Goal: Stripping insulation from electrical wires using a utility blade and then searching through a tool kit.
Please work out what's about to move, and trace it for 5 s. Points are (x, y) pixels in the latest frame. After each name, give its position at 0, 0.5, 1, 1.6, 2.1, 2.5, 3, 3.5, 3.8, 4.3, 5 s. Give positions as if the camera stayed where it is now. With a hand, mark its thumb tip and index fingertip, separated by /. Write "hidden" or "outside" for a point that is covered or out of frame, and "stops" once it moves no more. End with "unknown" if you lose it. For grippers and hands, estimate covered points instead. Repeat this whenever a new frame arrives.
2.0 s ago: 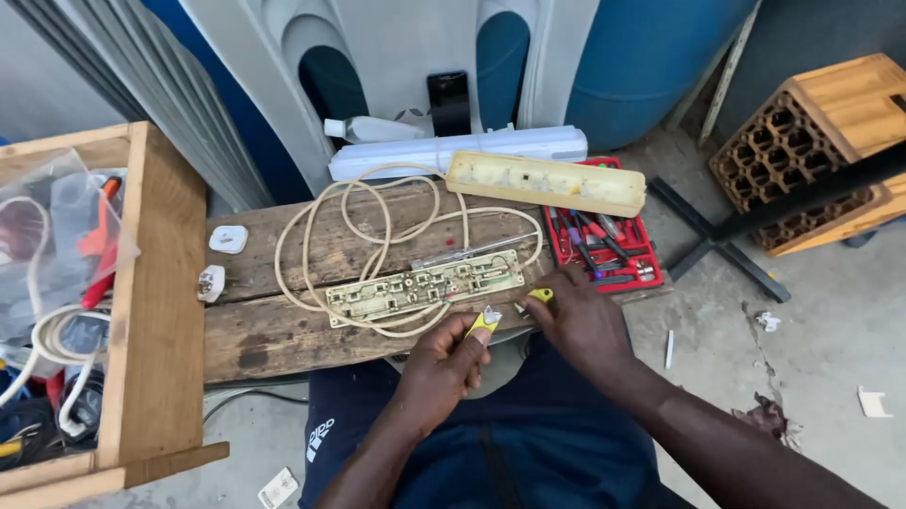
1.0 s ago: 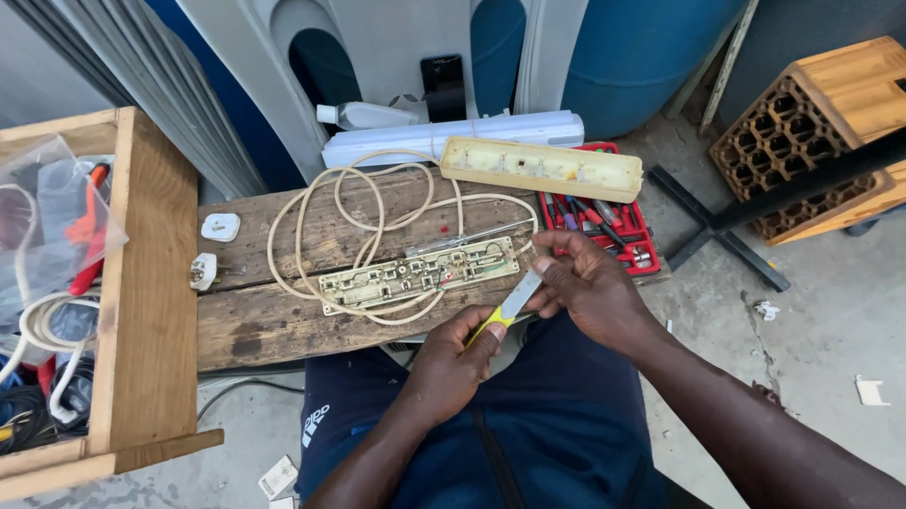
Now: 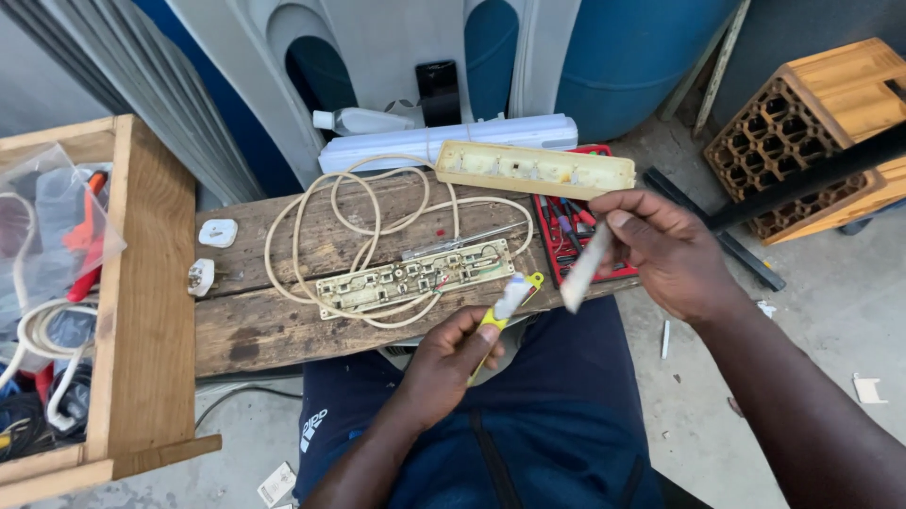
yellow blade case: (503, 311) (513, 304) (523, 295) (522, 286) (508, 300) (512, 301) (518, 305) (523, 313) (521, 308) (517, 318) (608, 228)
steel utility blade: (587, 266) (645, 244) (601, 279) hidden hidden hidden hidden hidden (564, 301) (557, 314) hidden
left hand: (491, 330)/(506, 321) (519, 325)/(516, 282) (533, 314)/(516, 289) (527, 303)/(506, 283) (525, 309)/(499, 306) (515, 311)/(497, 304) (513, 323)/(501, 312) (516, 329)/(509, 318) (519, 323)/(505, 312) (528, 332)/(507, 317) (500, 310)/(488, 253)
right hand: (617, 219)/(592, 210) (650, 221)/(628, 206) (600, 246)/(577, 233) (560, 253)/(555, 260) (533, 306)/(530, 279) (538, 314)/(528, 288) (537, 313)/(526, 289) (539, 322)/(525, 305) (535, 319)/(525, 298) (523, 327)/(513, 309) (628, 234)/(633, 238)

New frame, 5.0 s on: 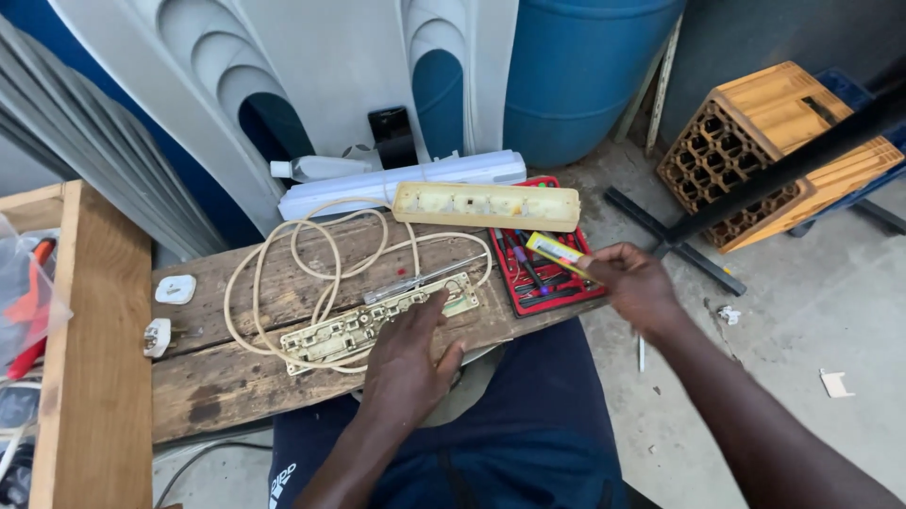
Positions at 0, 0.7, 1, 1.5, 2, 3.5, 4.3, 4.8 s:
yellow blade case: (561, 254) (491, 275) stops
cream power cord with colored wire ends: (323, 283) (318, 276) (317, 279) (310, 284) (288, 289) (278, 275) (274, 266) (275, 266)
opened power strip base with metal contacts: (379, 324) (379, 324) (379, 324) (379, 324) (373, 324) (323, 334) (351, 331) (351, 331)
clear-handled tester screwdriver: (422, 279) (422, 279) (422, 279) (422, 279) (422, 279) (359, 293) (421, 243) (499, 264)
left hand: (462, 345)/(446, 289) (304, 298)/(316, 281) (361, 354)/(360, 335) (315, 343)/(327, 319) (99, 361)/(101, 336) (268, 330)/(267, 324) (279, 321)/(275, 318) (287, 304)/(290, 294)
right hand: (580, 259)/(585, 263) (592, 260)/(561, 253) (506, 255)/(497, 263) (449, 261)/(427, 259) (446, 295)/(427, 294) (389, 337)/(374, 298) (471, 263)/(454, 240) (528, 277)/(532, 259)

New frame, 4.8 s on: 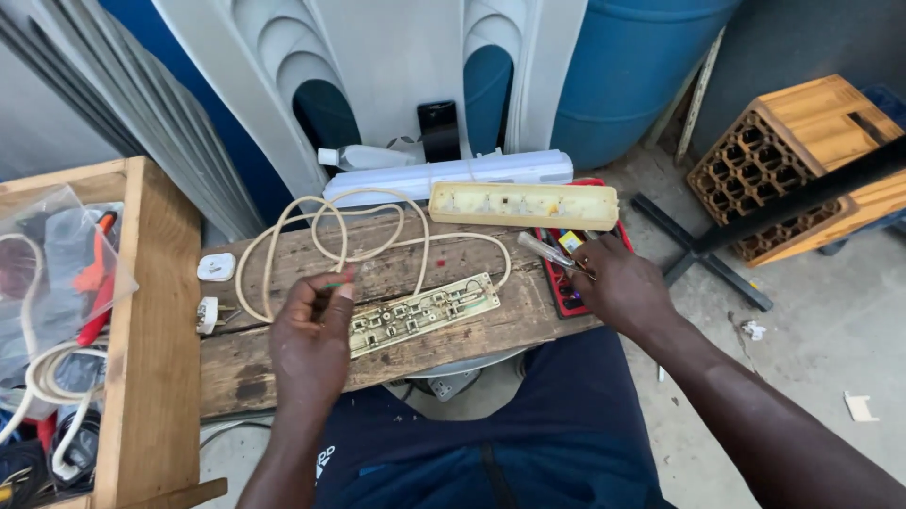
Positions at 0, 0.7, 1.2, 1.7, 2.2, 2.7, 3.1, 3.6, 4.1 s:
cream power cord with colored wire ends: (328, 250) (339, 263) (335, 263) (339, 269) (351, 269) (354, 266) stops
clear-handled tester screwdriver: (563, 262) (530, 265) (540, 279) stops
left hand: (348, 288)/(350, 279) (387, 305)/(389, 300) (392, 311)/(394, 307) (422, 311)/(432, 307) (424, 306)/(443, 304) (420, 306)/(436, 308) (426, 309)/(449, 315) (428, 312)/(445, 308) (429, 319)/(448, 310)
right hand: (574, 277)/(577, 260) (537, 273)/(552, 271) (516, 249)/(524, 245) (459, 294)/(447, 292) (462, 294)/(457, 290) (476, 305)/(454, 319) (471, 301)/(451, 326) (472, 316)/(454, 300) (466, 320)/(454, 315)

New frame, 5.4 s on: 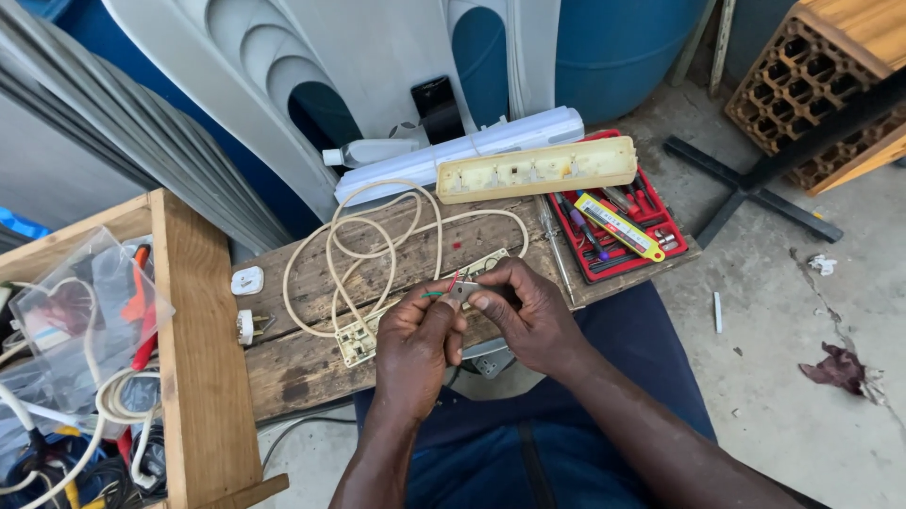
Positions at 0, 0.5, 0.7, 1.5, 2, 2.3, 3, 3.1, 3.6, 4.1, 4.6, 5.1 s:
steel utility blade: (474, 291) (478, 290) (477, 289) (476, 290) (477, 287) (474, 283) (477, 282) (485, 275) (494, 286) (487, 292) (462, 295) (461, 291)
right hand: (479, 300)/(477, 288) (485, 299)/(477, 288) (481, 299)/(477, 286) (485, 299)/(476, 285) (483, 295)/(478, 285) (480, 293)/(481, 287) (485, 294)/(480, 280) (488, 285)/(480, 274) (499, 267)/(480, 282) (489, 286)/(470, 279) (484, 299)/(464, 273) (480, 295)/(464, 268)

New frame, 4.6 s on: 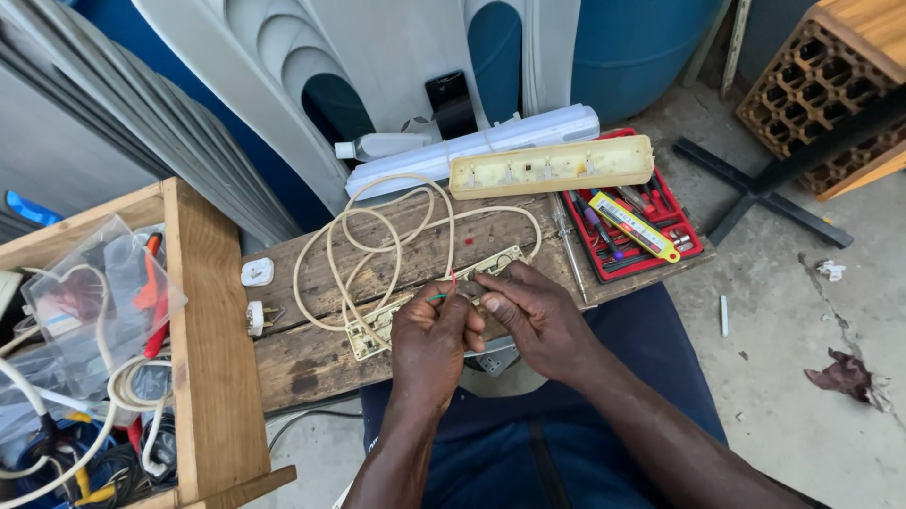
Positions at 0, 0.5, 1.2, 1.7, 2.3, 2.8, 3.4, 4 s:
steel utility blade: (474, 290) (473, 286) (476, 290) (486, 280) (480, 288) (501, 279) (512, 273) (524, 264)
left hand: (460, 295)/(477, 293) (455, 298)/(476, 294) (461, 296)/(469, 286) (463, 298)/(472, 289) (466, 293)/(475, 285) (472, 296)/(478, 291) (488, 301)/(486, 299) (486, 300)/(488, 293)
right hand: (496, 295)/(477, 269) (492, 291)/(476, 263) (486, 301)/(481, 288) (505, 281)/(493, 291) (494, 297)/(485, 287) (513, 273)/(494, 294) (498, 280)/(493, 287) (507, 288)/(499, 283)

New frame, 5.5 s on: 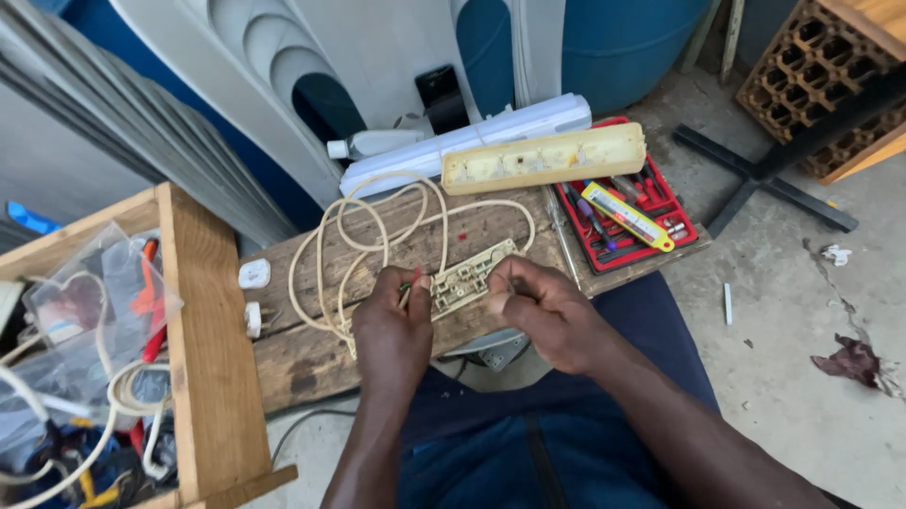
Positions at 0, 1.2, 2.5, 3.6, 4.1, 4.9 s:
steel utility blade: (511, 284) (490, 299) hidden (490, 275) (484, 280) (475, 286)
left hand: (419, 284)/(421, 287) (456, 303)/(460, 295) (428, 294)/(434, 293) (462, 282)/(476, 276) (457, 287)/(472, 281) (463, 295)/(482, 285)
right hand: (496, 303)/(490, 311) (475, 306)/(474, 296) (537, 215)/(524, 220) (519, 271)/(496, 269) (489, 289)/(468, 259) (490, 300)/(487, 281)

